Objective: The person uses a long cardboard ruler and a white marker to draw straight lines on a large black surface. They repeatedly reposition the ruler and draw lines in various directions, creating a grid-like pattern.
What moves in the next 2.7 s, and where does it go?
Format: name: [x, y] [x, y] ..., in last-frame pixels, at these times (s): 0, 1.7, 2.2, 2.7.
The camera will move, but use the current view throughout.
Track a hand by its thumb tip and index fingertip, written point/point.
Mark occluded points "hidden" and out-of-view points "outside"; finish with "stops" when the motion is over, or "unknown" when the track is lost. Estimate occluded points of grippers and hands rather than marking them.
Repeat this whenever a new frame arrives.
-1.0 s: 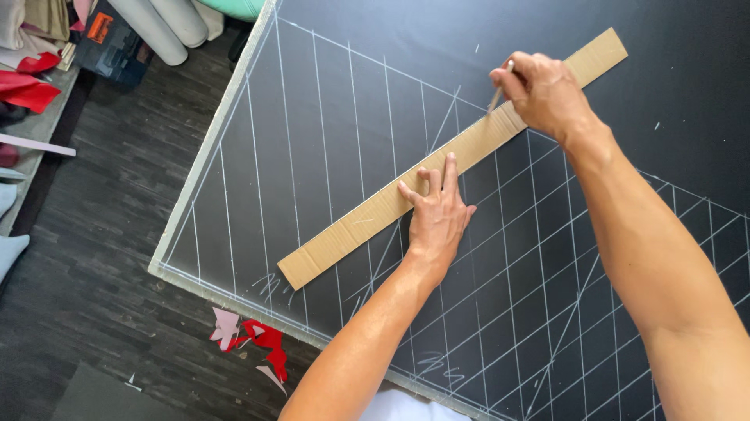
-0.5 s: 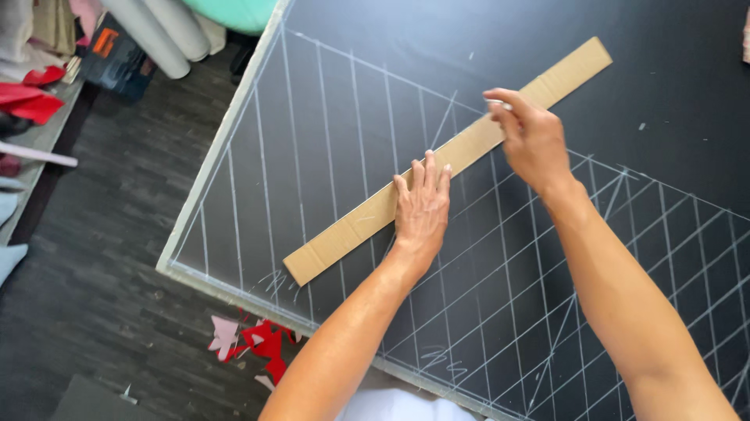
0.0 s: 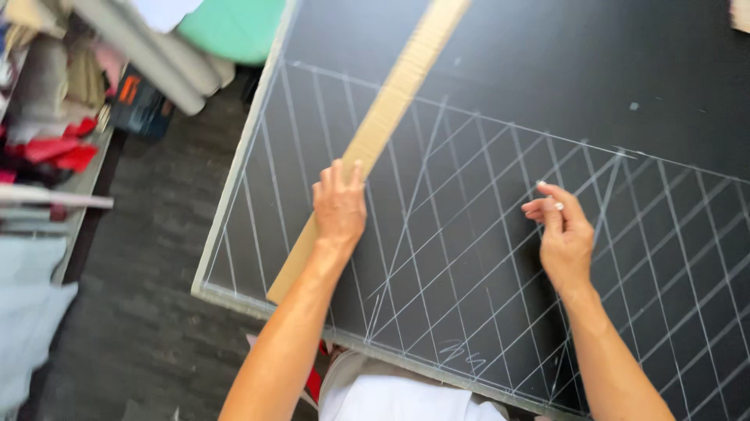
long cardboard ruler: [373, 137] [458, 213] [451, 225] [454, 217]
white marker: [555, 207] [410, 327] [391, 332] [389, 329]
right hand: [550, 200]/[541, 185] [354, 329]/[398, 313] [342, 325]/[381, 315] [340, 325]/[379, 313]

